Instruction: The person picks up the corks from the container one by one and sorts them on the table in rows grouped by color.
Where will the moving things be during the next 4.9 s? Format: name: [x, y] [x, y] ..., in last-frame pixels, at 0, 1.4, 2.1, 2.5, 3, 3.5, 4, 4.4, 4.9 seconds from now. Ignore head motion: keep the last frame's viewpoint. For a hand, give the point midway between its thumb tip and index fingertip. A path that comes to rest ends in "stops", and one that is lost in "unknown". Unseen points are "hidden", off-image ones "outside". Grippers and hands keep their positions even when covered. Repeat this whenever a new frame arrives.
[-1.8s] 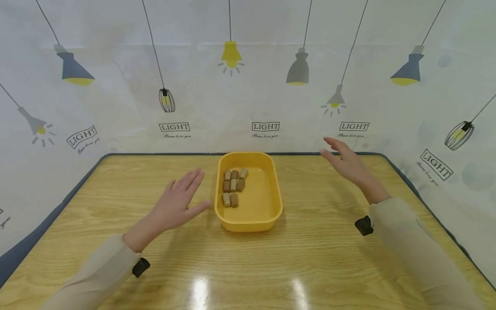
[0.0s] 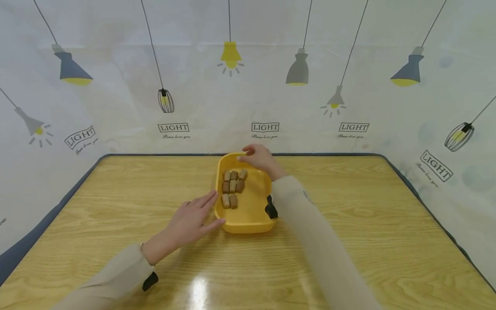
light beige cork: [243, 174] [242, 175] [243, 174] [243, 173] [244, 164] [244, 155] [254, 156] [268, 161] [284, 165]
right hand: [242, 155] [242, 172] [244, 174] [246, 176] [245, 165] [244, 155] [254, 156] [266, 160] [282, 164]

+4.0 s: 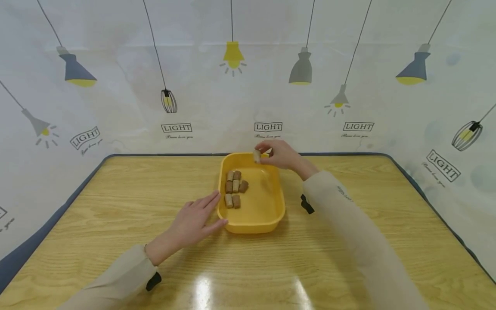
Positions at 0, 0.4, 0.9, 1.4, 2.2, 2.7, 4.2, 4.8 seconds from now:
light beige cork: [257, 156] [270, 161] [287, 165] [295, 173] [296, 180] stops
right hand: [257, 156] [269, 160] [285, 164] [294, 170] [295, 176] [296, 179] [266, 146] [236, 155]

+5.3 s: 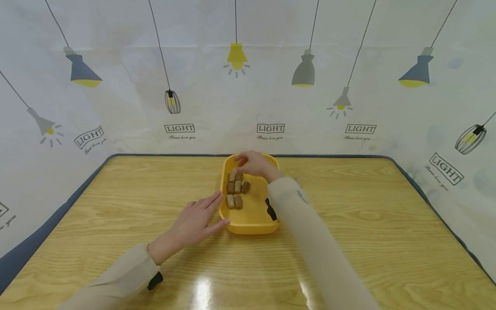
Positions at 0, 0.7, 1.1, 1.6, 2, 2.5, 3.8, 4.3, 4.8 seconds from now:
light beige cork: [238, 187] [238, 187] [237, 187] [237, 186] [238, 182] [241, 168] [292, 164] [307, 172] [311, 180]
right hand: [236, 165] [239, 180] [239, 184] [239, 184] [240, 180] [243, 167] [289, 163] [303, 170] [308, 177]

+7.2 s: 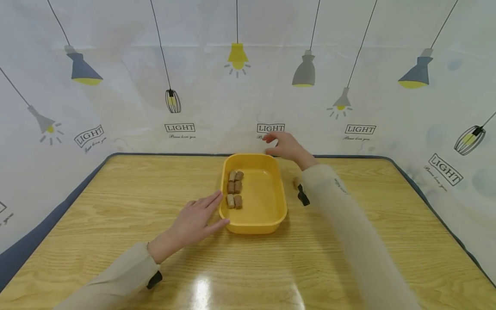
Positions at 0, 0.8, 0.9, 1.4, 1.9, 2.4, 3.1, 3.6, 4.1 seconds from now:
light beige cork: [233, 176] [233, 176] [233, 176] [233, 176] [233, 176] [232, 177] [232, 176] [235, 169] [246, 156]
right hand: [264, 146] [239, 162] [238, 164] [235, 170] [233, 172] [233, 174] [233, 174] [236, 168] [246, 156]

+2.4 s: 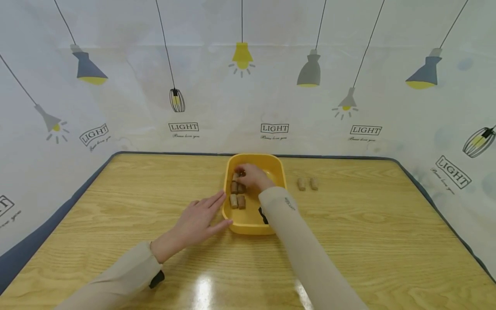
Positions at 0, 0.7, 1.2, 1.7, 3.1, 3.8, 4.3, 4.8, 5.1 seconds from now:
light beige cork: [236, 177] [236, 176] [238, 169] [249, 156] [320, 164] [332, 180] [328, 183] stops
right hand: [236, 174] [236, 173] [239, 168] [249, 156] [316, 163] [329, 176] [325, 179] [325, 179] [324, 173]

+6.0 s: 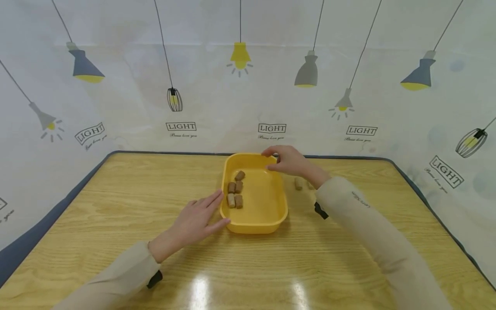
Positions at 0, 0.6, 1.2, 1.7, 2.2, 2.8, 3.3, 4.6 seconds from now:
light beige cork: [231, 201] [231, 201] [231, 201] [231, 201] [232, 200] [232, 200] [232, 201] [255, 177]
right hand: [263, 161] [243, 170] [235, 189] [235, 195] [233, 197] [232, 198] [232, 199] [255, 176]

